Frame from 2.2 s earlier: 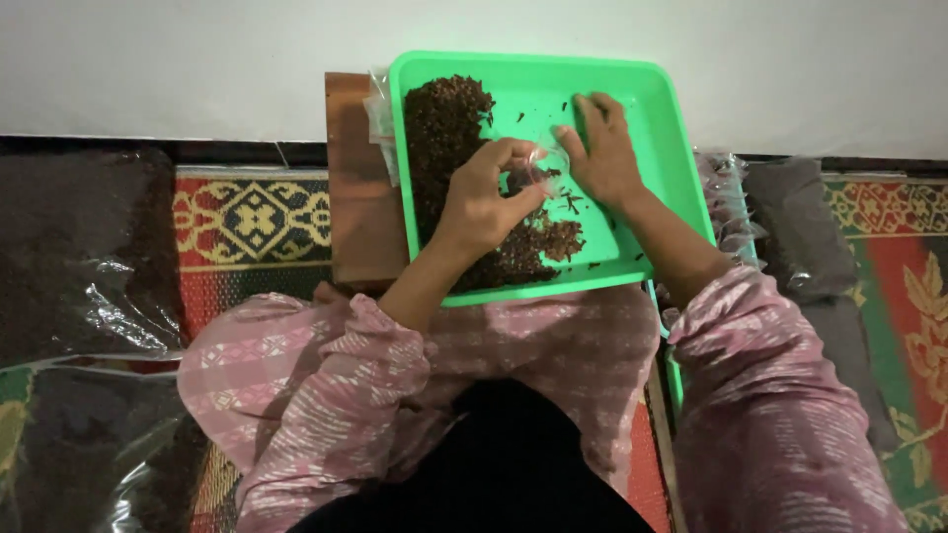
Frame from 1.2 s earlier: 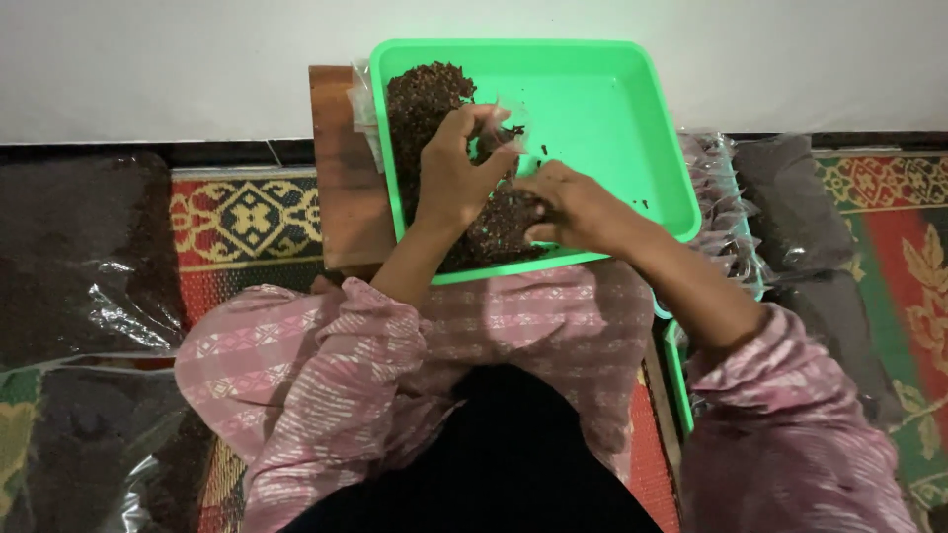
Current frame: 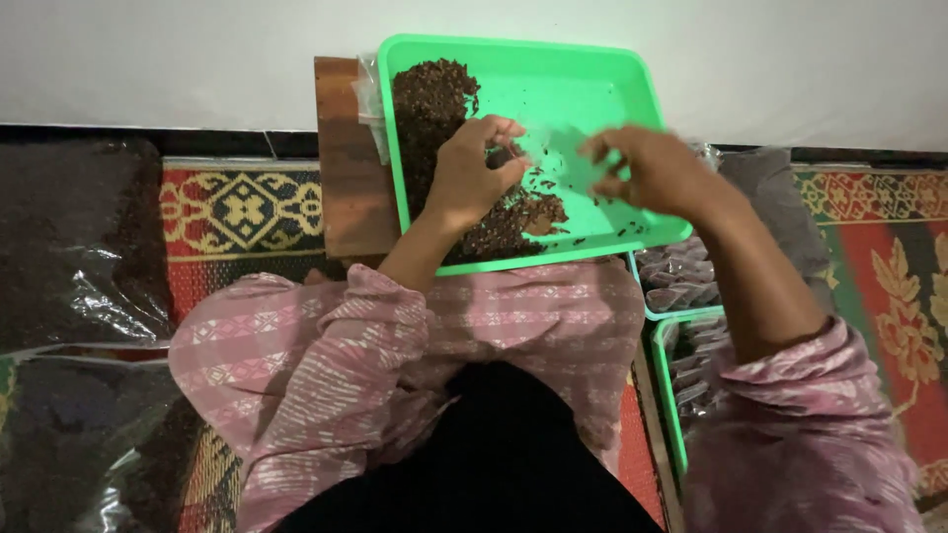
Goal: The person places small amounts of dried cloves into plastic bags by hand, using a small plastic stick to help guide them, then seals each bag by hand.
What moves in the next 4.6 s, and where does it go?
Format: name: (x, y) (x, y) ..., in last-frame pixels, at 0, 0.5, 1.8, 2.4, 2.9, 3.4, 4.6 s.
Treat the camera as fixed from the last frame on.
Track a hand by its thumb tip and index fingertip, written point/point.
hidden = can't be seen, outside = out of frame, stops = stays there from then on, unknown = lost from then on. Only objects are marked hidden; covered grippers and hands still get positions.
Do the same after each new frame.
small clear plastic bag of cloves: (505, 151) (507, 148) (514, 147) (524, 145) (537, 141) (516, 141) (509, 153)
left hand: (525, 165)/(518, 133) (523, 161)/(513, 131) (526, 164)/(516, 148) (541, 185)/(528, 148) (535, 155)/(534, 127) (526, 170)/(520, 135) (533, 180)/(521, 149)
right hand: (599, 189)/(585, 157) (535, 238)/(516, 200) (551, 141)/(555, 130) (573, 147)/(573, 144) (582, 137)/(587, 135) (565, 158)/(560, 114) (577, 165)/(575, 154)

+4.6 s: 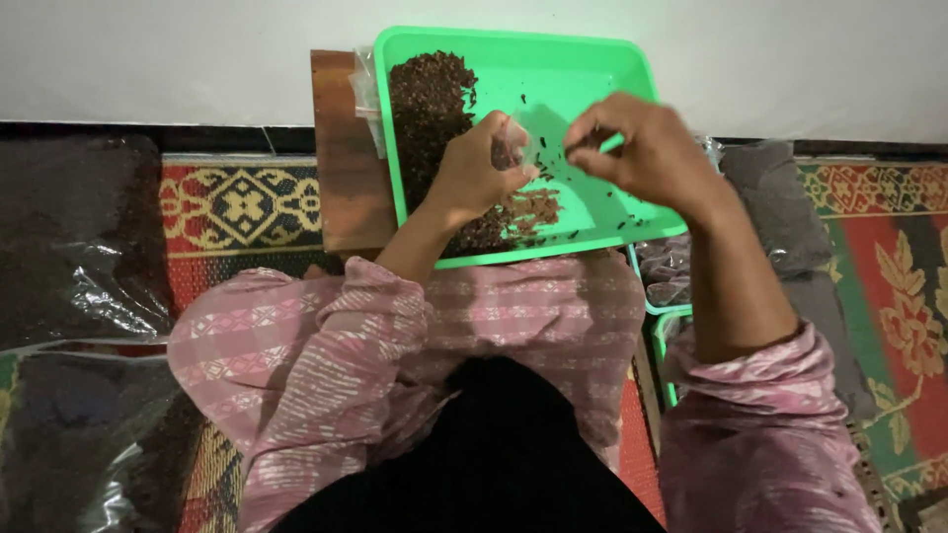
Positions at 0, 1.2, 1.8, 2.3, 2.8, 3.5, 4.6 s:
small clear plastic bag of cloves: (508, 148) (502, 130) stops
left hand: (532, 175)/(520, 144) (528, 155)/(513, 120) (529, 147)/(516, 121) (528, 164)/(511, 136) (533, 162)/(512, 130) (532, 161)/(517, 141) (527, 154)/(510, 134)
right hand: (575, 160)/(574, 149) (522, 221)/(508, 200) (525, 232)/(520, 214) (543, 128)/(537, 112) (581, 183)/(570, 147) (543, 209)/(548, 197) (541, 215)/(527, 194)

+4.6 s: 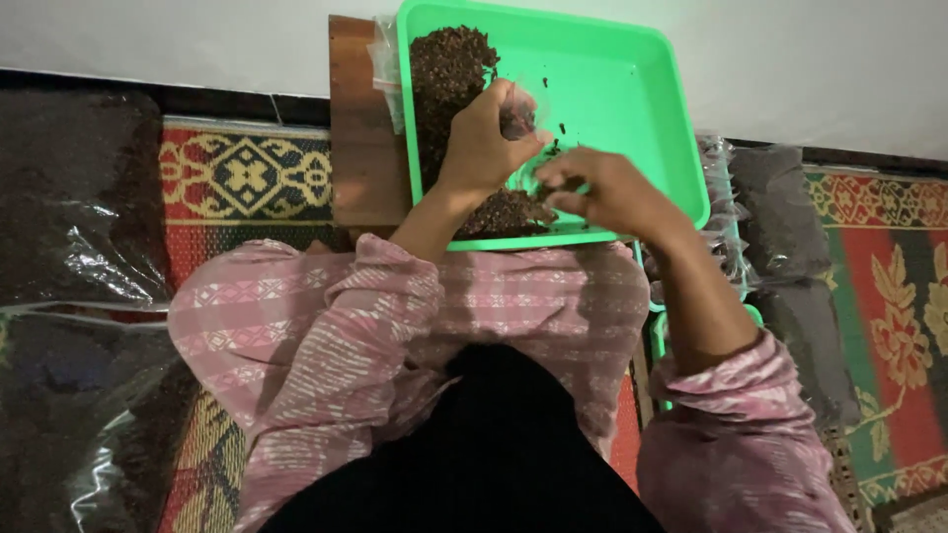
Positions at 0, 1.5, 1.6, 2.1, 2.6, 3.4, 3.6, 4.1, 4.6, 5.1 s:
small clear plastic bag of cloves: (517, 116) (544, 118) (546, 117) (562, 124) (770, 191) hidden hidden hidden hidden hidden
left hand: (544, 137)/(529, 114) (552, 163)/(551, 124) (550, 158)/(548, 123) (565, 155)/(556, 124) (549, 183)/(566, 153) (556, 195)/(560, 180) (560, 184)/(565, 179) (345, 92)/(387, 89) (317, 111)/(324, 79) (418, 143)/(406, 102)
right hand: (554, 201)/(540, 178) (579, 123)/(579, 117) (585, 126)/(588, 122) (583, 133)/(590, 129) (796, 189)/(803, 184) (737, 205)/(744, 178) (713, 175)/(706, 154) (569, 237)/(547, 224) (582, 236)/(566, 230) (576, 242)/(561, 237)

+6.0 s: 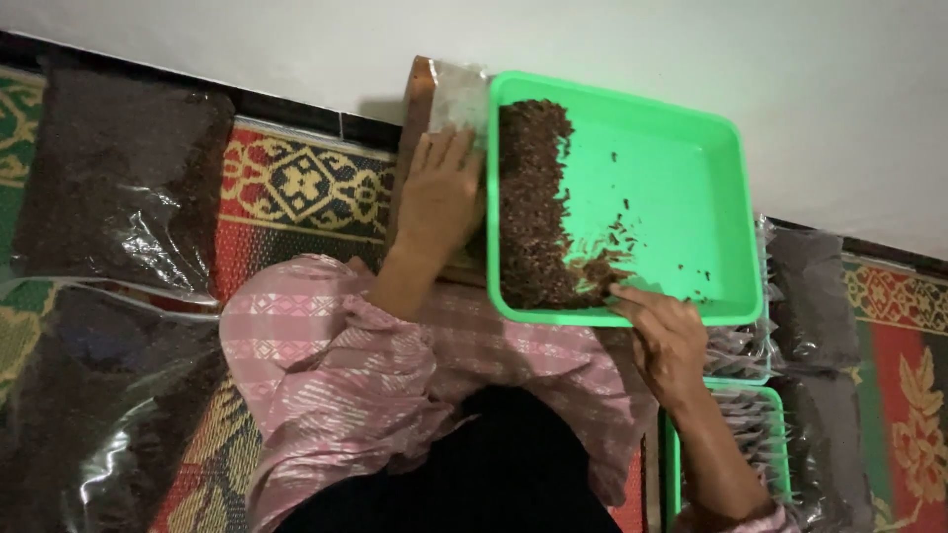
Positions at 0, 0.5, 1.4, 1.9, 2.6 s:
small empty clear plastic bag: hidden hidden (463, 133) (567, 202) (589, 283)
green plastic tray of loose cloves: (621, 204) (617, 206) (617, 200) (635, 221) (635, 221)
left hand: (473, 180)/(479, 152) (456, 152)/(452, 146) (447, 116)/(446, 118) (527, 172)/(523, 161) (576, 272)/(583, 252)
right hand: (625, 312)/(611, 307) (621, 312)/(609, 310) (618, 302)/(607, 297) (596, 292)/(630, 221) (629, 283)/(619, 273)

